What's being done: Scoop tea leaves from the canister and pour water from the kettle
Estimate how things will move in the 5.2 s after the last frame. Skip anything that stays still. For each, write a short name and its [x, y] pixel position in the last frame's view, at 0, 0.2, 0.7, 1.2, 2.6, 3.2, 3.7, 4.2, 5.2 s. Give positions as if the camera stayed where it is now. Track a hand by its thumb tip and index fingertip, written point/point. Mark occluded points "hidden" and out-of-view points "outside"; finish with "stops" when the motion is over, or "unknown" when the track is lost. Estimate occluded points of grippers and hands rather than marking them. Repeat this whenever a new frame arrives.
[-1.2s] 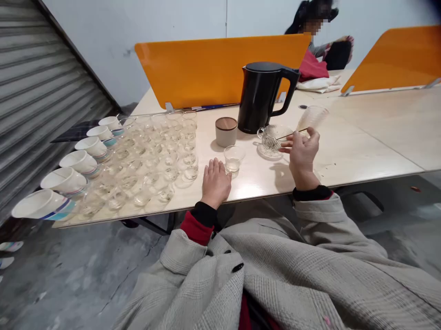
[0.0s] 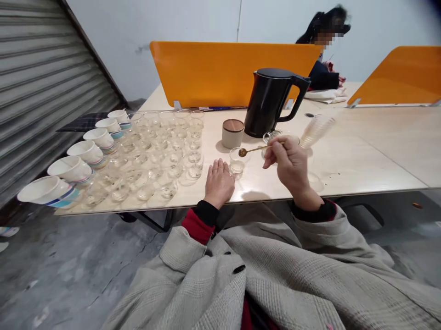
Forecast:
small long-handled gold spoon: [256, 148] [245, 157] [248, 156] [250, 158] [293, 148] stops
right hand: [273, 140]/[269, 146] [246, 148]/[249, 157] [252, 144]/[253, 152] [256, 142]/[257, 153] [262, 169]/[262, 160] [247, 175]/[249, 161] stops

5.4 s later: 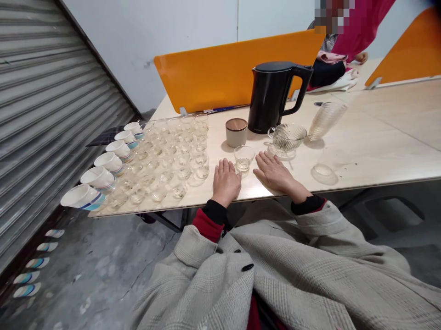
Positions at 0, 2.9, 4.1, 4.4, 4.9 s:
clear plastic cup: [327, 166] hidden [321, 158] [267, 160] [233, 157]
left hand: [238, 173]/[229, 162] [247, 185]/[235, 170] [242, 182]/[233, 169] [242, 181]/[233, 168] [239, 181]/[232, 167]
right hand: [255, 170]/[256, 157] [225, 110]/[220, 90] [335, 159]/[331, 166] [286, 162]/[283, 168] [247, 163]/[246, 171]

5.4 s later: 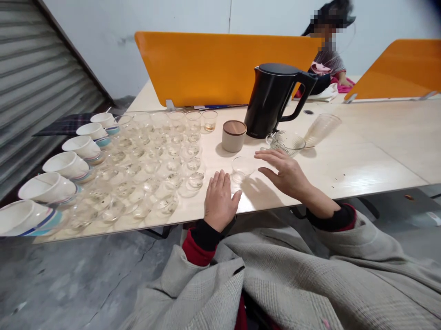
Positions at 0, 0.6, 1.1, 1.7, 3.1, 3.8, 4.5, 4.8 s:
beige ceramic tea canister: [234, 138] [234, 138] [232, 139] [271, 160] [246, 183] [241, 185] [243, 186] [245, 186]
round wooden canister lid: [234, 127] [234, 127] [232, 127] [290, 147] [252, 174] [252, 171] [278, 180] [279, 179]
left hand: [237, 190]/[228, 175] [238, 190]/[229, 175] [240, 193]/[231, 175] [231, 189]/[229, 175] [252, 198]/[241, 173] [255, 198]/[238, 173] [253, 199]/[234, 174] [254, 200]/[235, 175]
right hand: [258, 167]/[250, 159] [242, 136]/[248, 120] [224, 135]/[230, 118] [270, 162]/[276, 126] [242, 187]/[245, 159] [243, 177]/[244, 156] [271, 185]/[278, 164] [297, 153]/[304, 145]

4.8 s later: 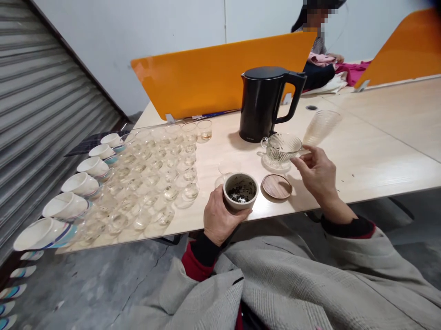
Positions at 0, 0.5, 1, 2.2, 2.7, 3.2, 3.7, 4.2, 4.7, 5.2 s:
small long-handled gold spoon: [294, 152] [296, 145] [295, 145] [263, 173] [254, 188] [252, 191] [260, 167] [244, 163] [249, 156] [293, 145]
right hand: [291, 157]/[300, 147] [310, 143]/[304, 146] [307, 144]/[300, 146] [291, 175]/[283, 177] [264, 197]/[258, 203] [257, 196]/[259, 205] [275, 155]/[272, 162] [259, 161]/[254, 166] [268, 150]/[264, 155] [309, 140]/[306, 145]

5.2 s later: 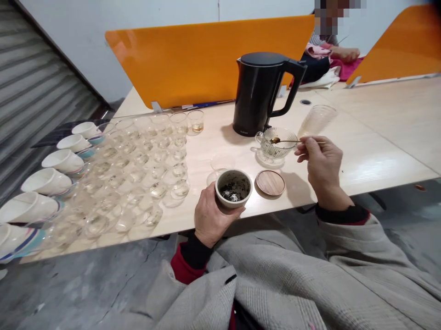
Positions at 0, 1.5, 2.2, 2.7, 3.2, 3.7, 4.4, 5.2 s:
beige ceramic tea canister: [233, 192] [229, 194] [227, 196] [247, 185] [221, 128] [216, 137] stops
round wooden canister lid: [270, 183] [234, 188] [229, 189] [257, 174] [221, 115] [216, 126] stops
ribbed glass cup with handle: [276, 144] [276, 144] [276, 144] [276, 144] [276, 144] [276, 144] [271, 148] [298, 156]
left hand: [241, 205]/[220, 181] [246, 205]/[222, 182] [241, 204]/[221, 180] [247, 214]/[226, 186] [243, 209]/[229, 189] [243, 207]/[229, 191] [238, 204]/[229, 192] [238, 203]/[229, 192]
right hand: [305, 136]/[302, 141] [225, 203]/[217, 173] [222, 211]/[214, 175] [243, 193]/[244, 157] [218, 128]/[216, 108] [213, 137]/[209, 120] [270, 148]/[274, 140] [310, 152]/[309, 154]

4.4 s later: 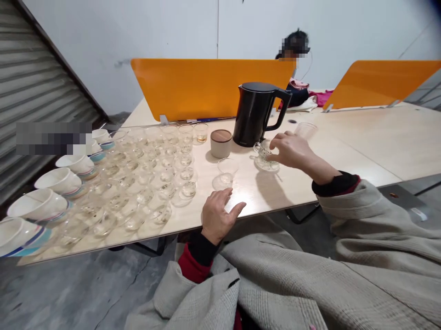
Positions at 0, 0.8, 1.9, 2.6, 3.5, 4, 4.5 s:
ribbed glass cup with handle: [269, 153] [291, 159] [293, 158] [293, 158] hidden hidden hidden
black electric kettle: [254, 114] [254, 114] [254, 114] [275, 133] [297, 186] [292, 175] [289, 174]
left hand: [243, 202]/[234, 192] [243, 202]/[234, 192] [241, 201]/[235, 192] [242, 200]/[234, 191] [284, 195]/[268, 174] [279, 194]/[270, 175] [277, 194]/[269, 175]
right hand: [267, 155]/[270, 149] [300, 159]/[299, 161] [281, 92]/[276, 101] [302, 116]/[312, 128] [315, 135]/[337, 147] [282, 120]/[299, 128] [270, 124]/[291, 124]

